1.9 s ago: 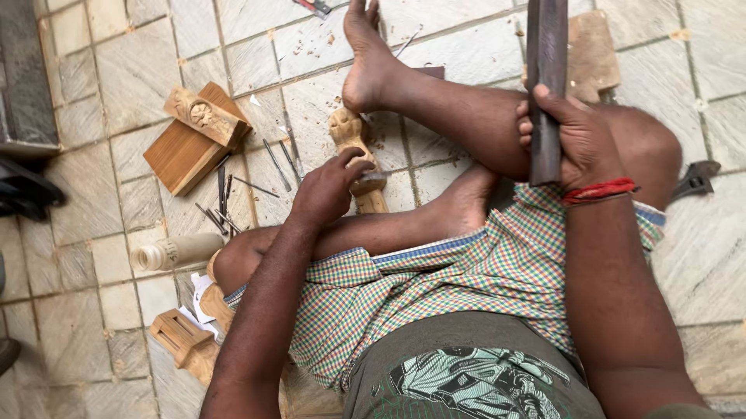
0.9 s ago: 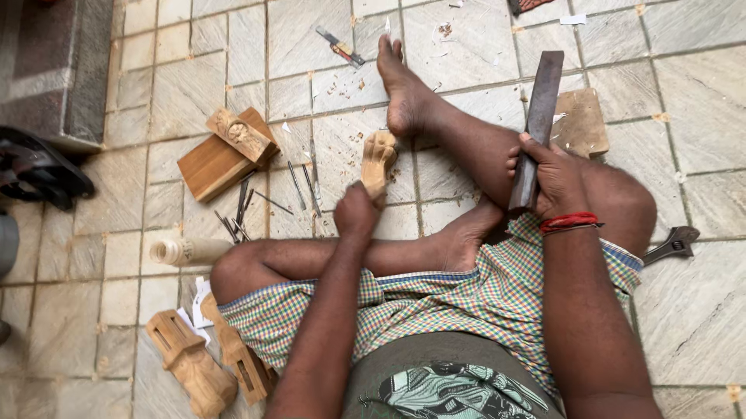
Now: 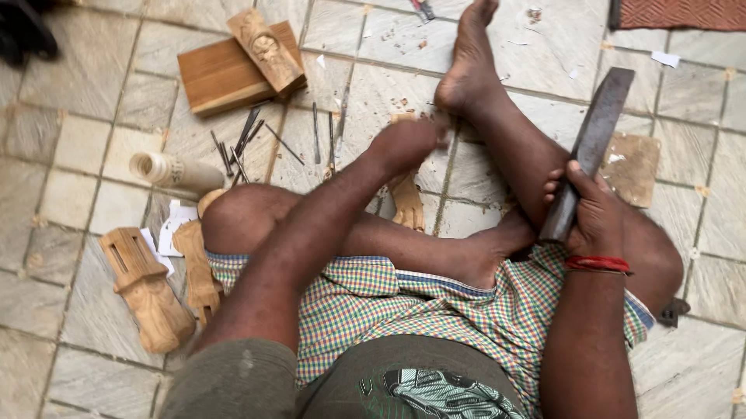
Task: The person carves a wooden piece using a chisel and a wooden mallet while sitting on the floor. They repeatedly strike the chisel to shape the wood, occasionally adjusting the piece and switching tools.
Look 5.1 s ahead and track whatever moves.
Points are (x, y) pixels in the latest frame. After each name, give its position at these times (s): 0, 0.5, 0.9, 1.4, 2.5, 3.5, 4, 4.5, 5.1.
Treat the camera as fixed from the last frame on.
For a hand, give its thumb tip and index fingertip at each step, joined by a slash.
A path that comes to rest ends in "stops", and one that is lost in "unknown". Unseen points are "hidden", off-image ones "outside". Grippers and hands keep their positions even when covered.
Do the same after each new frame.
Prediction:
long dark wooden mallet: (587, 154) (585, 144) (587, 155) (613, 155) (576, 163) (560, 164) (551, 176) (529, 184) (538, 180)
carved wooden leg with paw shape: (404, 180) (393, 158) (408, 162) (424, 158) (413, 168) stops
flat steel chisel: (442, 126) (346, 114) (413, 155) (424, 148) (477, 153) (484, 177) (462, 167) stops
left hand: (433, 142)/(437, 134) (356, 124)/(358, 143) (423, 181)/(395, 167) (424, 175)/(409, 158) (478, 157)/(484, 145) (498, 177)/(505, 165) (492, 161)/(487, 170) stops
right hand: (575, 163)/(572, 164) (576, 160)/(568, 160) (574, 166)/(572, 167) (579, 180)/(585, 176) (560, 183)/(558, 184) (541, 201)/(533, 199) (543, 207)/(535, 198) (500, 216)/(544, 191) (504, 211)/(550, 189)

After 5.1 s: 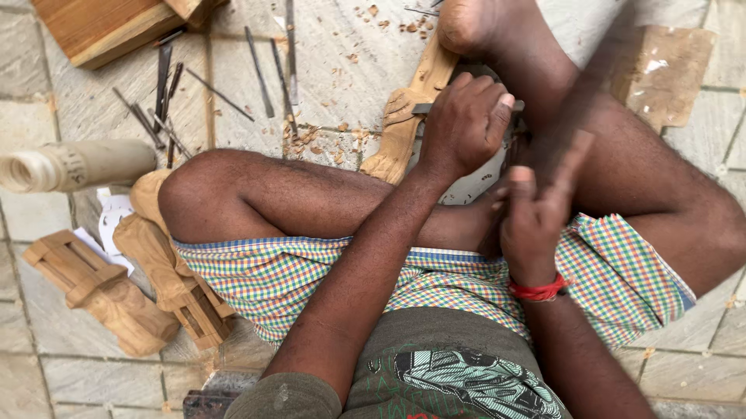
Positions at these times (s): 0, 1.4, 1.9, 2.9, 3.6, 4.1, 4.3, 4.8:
long dark wooden mallet: (571, 122) (581, 127) (563, 128) (529, 117) (575, 126) (560, 121) (529, 120) (559, 117)
flat steel chisel: (467, 107) (462, 93) (463, 93) (452, 98) (464, 93) (465, 92) (455, 101) (459, 103)
left hand: (507, 96)/(496, 109) (503, 72)/(496, 86) (498, 69)/(492, 86) (495, 73)/(488, 93) (511, 68)/(503, 82) (503, 63)/(493, 83) (499, 65)/(490, 86) (502, 75)/(489, 96)
right hand: (522, 168)/(586, 132) (530, 170)/(608, 130) (520, 176)/(585, 122) (508, 185)/(560, 124) (532, 181)/(597, 128) (518, 172)/(584, 114) (503, 177)/(557, 116) (515, 176)/(580, 127)

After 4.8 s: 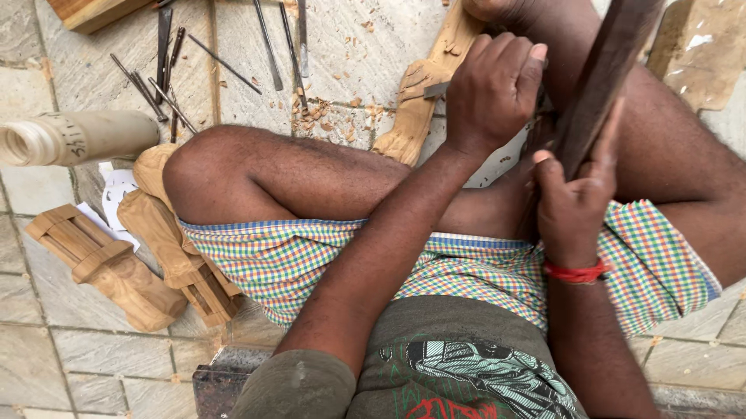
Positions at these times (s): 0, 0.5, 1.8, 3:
long dark wooden mallet: (596, 95) (591, 88) (591, 90) (556, 87)
flat steel chisel: (484, 77) (479, 71) (468, 72) (460, 72)
left hand: (536, 46)/(518, 70) (531, 40)/(516, 63) (526, 38)/(510, 63) (510, 38)/(499, 59)
right hand: (540, 160)/(617, 107) (530, 159)/(607, 109) (533, 157)/(614, 102) (508, 162)/(574, 98)

